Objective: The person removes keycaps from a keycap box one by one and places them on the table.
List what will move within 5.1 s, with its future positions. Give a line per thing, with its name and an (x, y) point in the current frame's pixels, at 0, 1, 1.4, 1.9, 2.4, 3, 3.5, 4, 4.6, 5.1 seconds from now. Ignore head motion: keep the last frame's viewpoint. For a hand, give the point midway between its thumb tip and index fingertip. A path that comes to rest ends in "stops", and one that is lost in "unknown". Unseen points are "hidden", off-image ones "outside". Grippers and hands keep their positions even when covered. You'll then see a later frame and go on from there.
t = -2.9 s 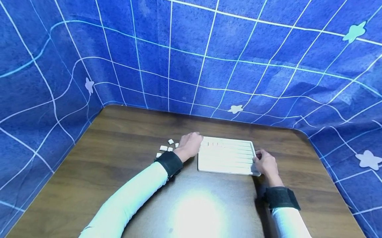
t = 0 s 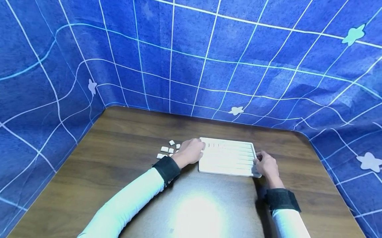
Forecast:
small white keycap: (207, 145) hidden hidden hidden hidden (181, 157) (176, 161) (175, 163) hidden hidden
left hand: (197, 152) (207, 145) (207, 145) (206, 145) (197, 149) (176, 160) (171, 165) (169, 166) (181, 159) (204, 148)

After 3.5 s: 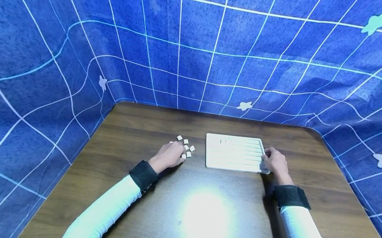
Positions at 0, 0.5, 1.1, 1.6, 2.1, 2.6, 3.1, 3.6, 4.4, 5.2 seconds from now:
small white keycap: (218, 141) (218, 141) (218, 141) (218, 141) hidden hidden hidden hidden (192, 156) (187, 159)
left hand: (178, 160) (176, 161) (189, 154) (212, 144) (218, 142) (218, 142) (218, 143) (209, 142) (188, 157) (183, 161)

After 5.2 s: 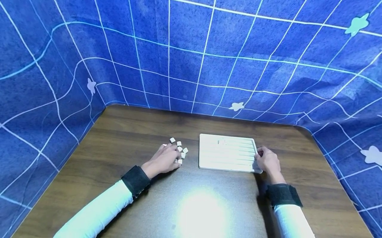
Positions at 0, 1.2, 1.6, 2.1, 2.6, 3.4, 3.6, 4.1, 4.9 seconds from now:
small white keycap: (217, 142) (217, 142) hidden hidden hidden hidden hidden hidden (185, 161)
left hand: (176, 164) (202, 151) (212, 146) (215, 142) (215, 143) (208, 143) (204, 145) (197, 151) (180, 163)

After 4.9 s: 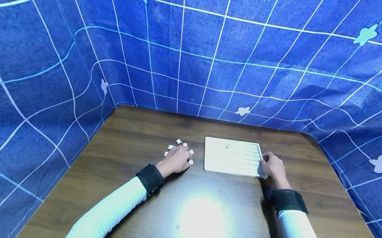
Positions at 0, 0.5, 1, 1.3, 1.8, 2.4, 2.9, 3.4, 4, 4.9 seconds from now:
small white keycap: (228, 146) (228, 146) (228, 146) (228, 146) (228, 146) hidden hidden hidden hidden (170, 163)
left hand: (186, 164) (186, 163) (199, 160) (212, 156) (220, 149) (224, 148) (224, 147) (220, 146) (199, 153) (162, 165)

